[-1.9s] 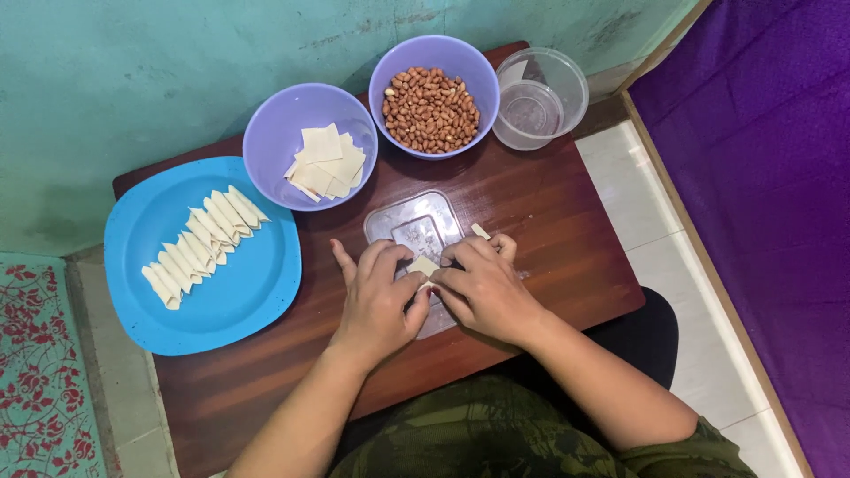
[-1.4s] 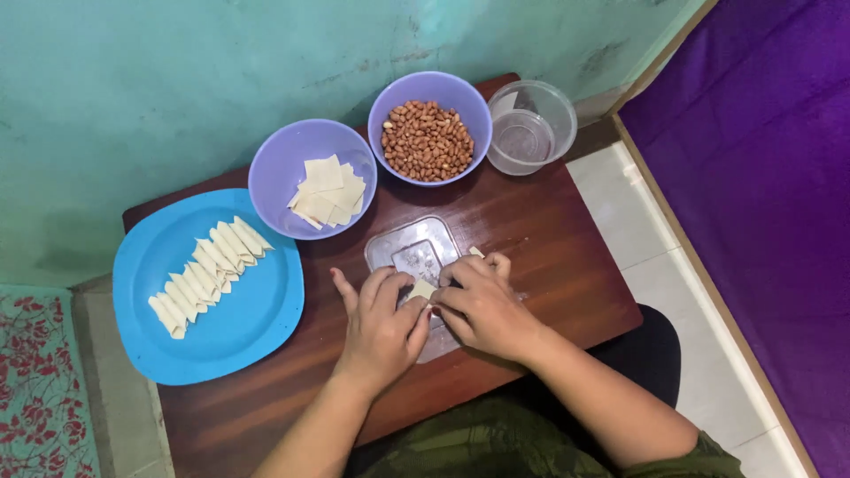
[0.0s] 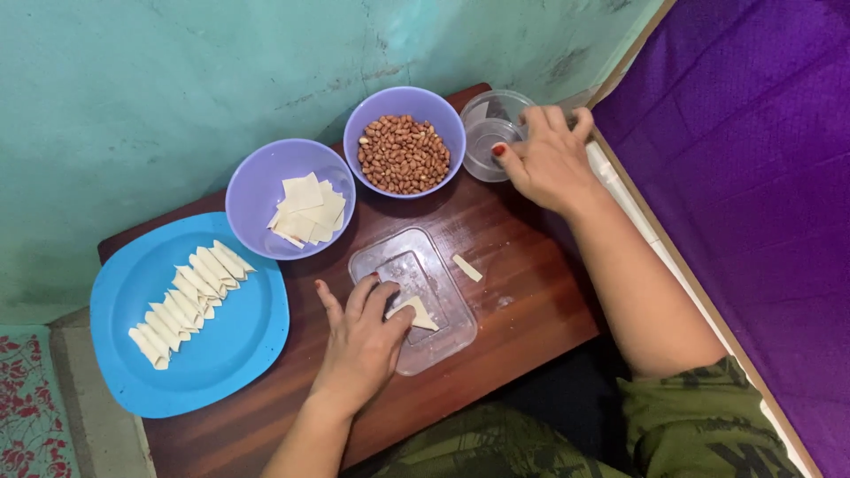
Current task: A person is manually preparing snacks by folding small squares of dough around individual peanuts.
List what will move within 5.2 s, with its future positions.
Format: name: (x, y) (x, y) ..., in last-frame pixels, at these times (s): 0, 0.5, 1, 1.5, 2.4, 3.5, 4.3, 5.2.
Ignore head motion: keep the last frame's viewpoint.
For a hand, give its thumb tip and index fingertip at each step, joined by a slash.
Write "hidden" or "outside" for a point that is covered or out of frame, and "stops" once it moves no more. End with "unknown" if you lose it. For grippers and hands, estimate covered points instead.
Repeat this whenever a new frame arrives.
right hand: (502, 141)/(511, 152) (529, 162)/(510, 146) (438, 341)/(425, 310) (431, 344)/(418, 308) (441, 342)/(425, 306) (433, 326)/(433, 317) (428, 322)/(431, 315) (426, 320)/(428, 311)

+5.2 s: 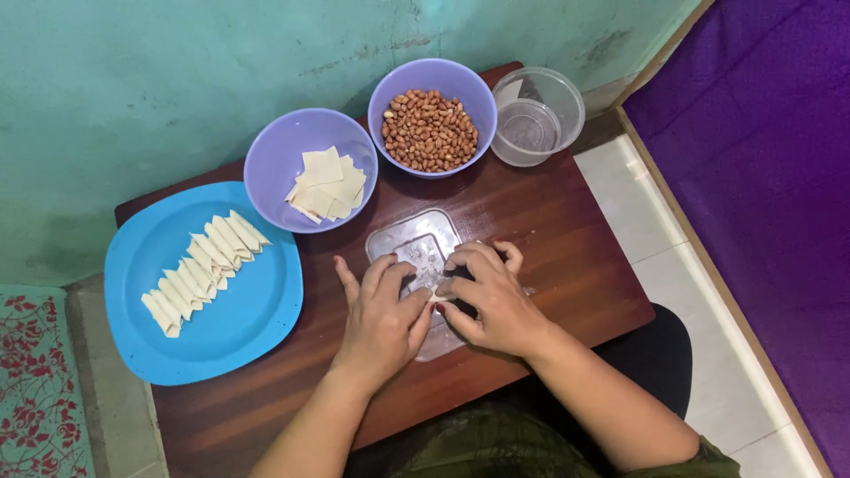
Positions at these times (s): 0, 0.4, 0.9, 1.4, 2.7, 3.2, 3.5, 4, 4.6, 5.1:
dough wrapper rolled into a tube: (434, 295) (436, 295) (439, 297) (436, 299) (434, 296) (434, 299) (439, 297) (435, 298) (442, 284) (437, 265)
left hand: (431, 301)/(426, 294) (427, 307)/(424, 291) (429, 303)/(427, 288) (431, 305)/(430, 289) (431, 304)/(427, 290) (430, 305)/(428, 291) (433, 302)/(429, 291) (435, 305)/(429, 289) (422, 291)/(422, 304) (420, 273)/(425, 256)
right hand: (440, 303)/(442, 294) (441, 298)/(445, 291) (441, 313)/(438, 280) (444, 303)/(446, 292) (444, 299)/(444, 290) (444, 302)/(446, 295) (444, 304)/(447, 295) (447, 299)/(448, 292) (458, 325)/(431, 265) (433, 283)/(431, 271)

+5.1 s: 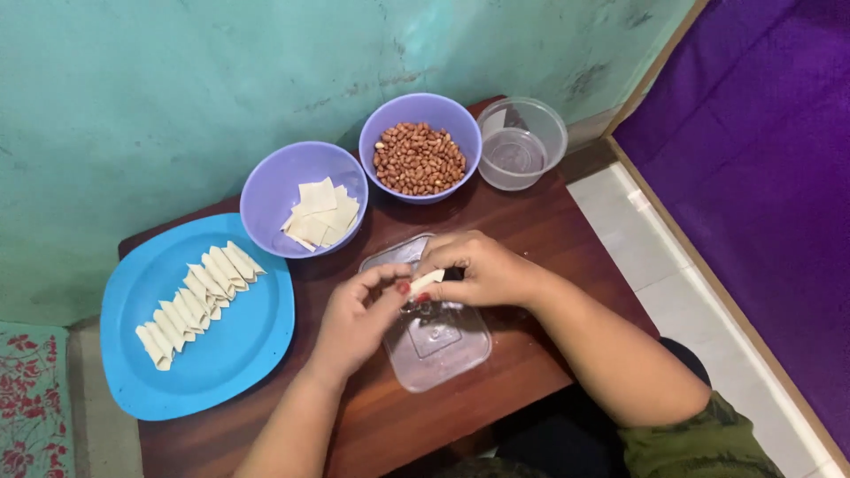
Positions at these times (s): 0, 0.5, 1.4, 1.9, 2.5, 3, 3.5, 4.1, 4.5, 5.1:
dough wrapper rolled into a tube: (424, 281) (406, 283) (406, 286) (393, 277) (404, 282) (399, 280) (396, 280) (391, 281) (395, 281) (403, 283)
left hand: (408, 292)/(413, 275) (406, 295)/(406, 274) (403, 294)/(395, 257) (401, 284)/(397, 268) (403, 295)/(396, 262) (403, 292)/(400, 275) (400, 288)/(398, 270) (406, 289)/(398, 274) (408, 289)/(400, 273) (408, 293)/(389, 258)
right hand: (419, 299)/(417, 287) (409, 298)/(409, 282) (406, 298)/(402, 286) (403, 294)/(396, 268) (406, 288)/(404, 277) (410, 286)/(407, 276) (408, 284)/(402, 272) (406, 282)/(399, 270) (408, 281)/(403, 273) (410, 290)/(408, 282)

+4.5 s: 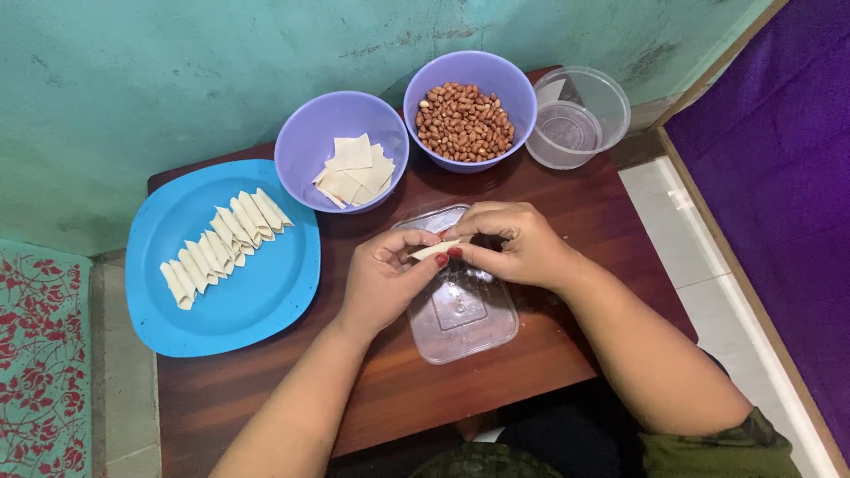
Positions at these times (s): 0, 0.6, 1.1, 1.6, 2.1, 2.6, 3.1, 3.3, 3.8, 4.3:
dough wrapper rolled into a tube: (436, 248) (444, 252) (438, 246) (441, 250) (441, 251) (437, 249) (193, 212) (186, 232) hidden hidden
left hand: (447, 259)/(440, 241) (448, 263)/(430, 223) (443, 256)/(436, 239) (443, 261)/(433, 251) (448, 263)/(436, 253) (441, 260)/(429, 229) (194, 220)/(155, 172) (189, 243)/(155, 213) (206, 242)/(179, 209) (203, 241)/(188, 219)
right hand: (452, 251)/(448, 241) (452, 260)/(450, 251) (450, 265)/(445, 241) (451, 258)/(450, 249) (452, 258)/(455, 251) (454, 266)/(451, 252) (459, 282)/(440, 262) (457, 282)/(443, 267) (446, 276)/(444, 265) (446, 276)/(443, 265)

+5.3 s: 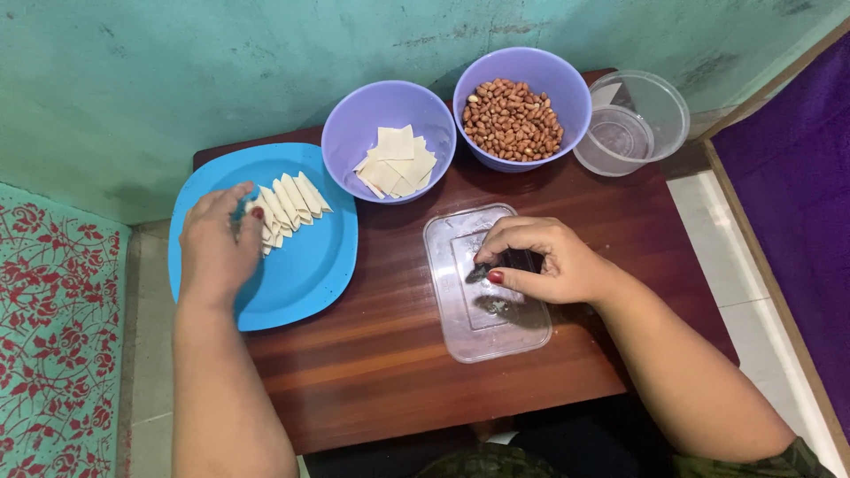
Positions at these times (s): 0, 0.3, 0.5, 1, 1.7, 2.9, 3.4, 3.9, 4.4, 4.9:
flat square dough wrapper: hidden hidden hidden hidden hidden (489, 280) (494, 307) (485, 307) (484, 302) (483, 296)
left hand: (256, 214)/(249, 189) (258, 217)/(244, 186) (268, 205)/(263, 184) (399, 185)/(406, 173) (398, 197)/(423, 164) (481, 282)/(486, 280) (487, 324)/(488, 324) (461, 308)/(456, 297) (456, 296)/(456, 291) (492, 399)/(478, 303)
right hand: (487, 277)/(484, 265) (485, 277)/(484, 266) (488, 269)/(492, 270) (493, 264)/(502, 269) (497, 252)/(506, 258) (502, 239)/(501, 249) (500, 236)/(501, 246) (479, 306)/(480, 253) (491, 270)/(486, 234) (505, 358)/(506, 299)

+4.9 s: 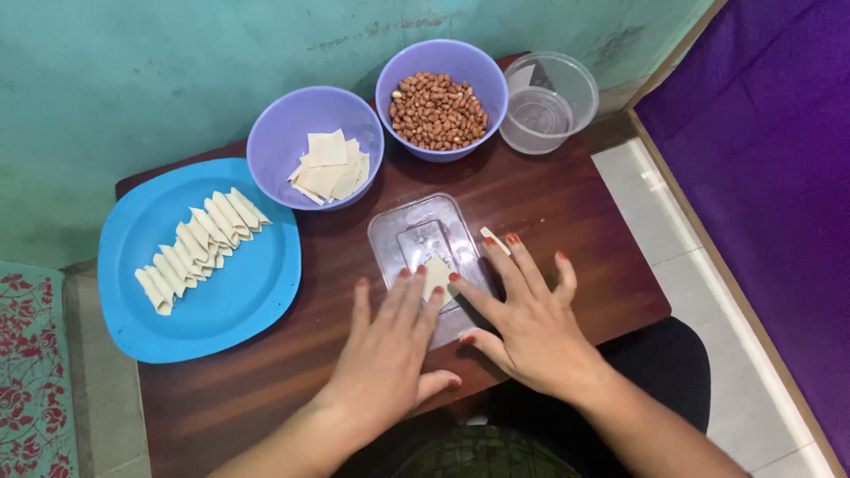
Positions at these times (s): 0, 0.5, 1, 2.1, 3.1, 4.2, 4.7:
left hand: (459, 378)/(432, 288) (467, 381)/(442, 298) (466, 380)/(441, 304) (464, 373)/(437, 304) (456, 369)/(438, 301) (423, 320)/(429, 302) (421, 320)/(427, 294)
right hand: (465, 336)/(459, 279) (464, 339)/(467, 290) (489, 308)/(486, 278) (451, 308)/(436, 281) (458, 350)/(454, 302) (438, 317)/(454, 283) (467, 313)/(458, 292)

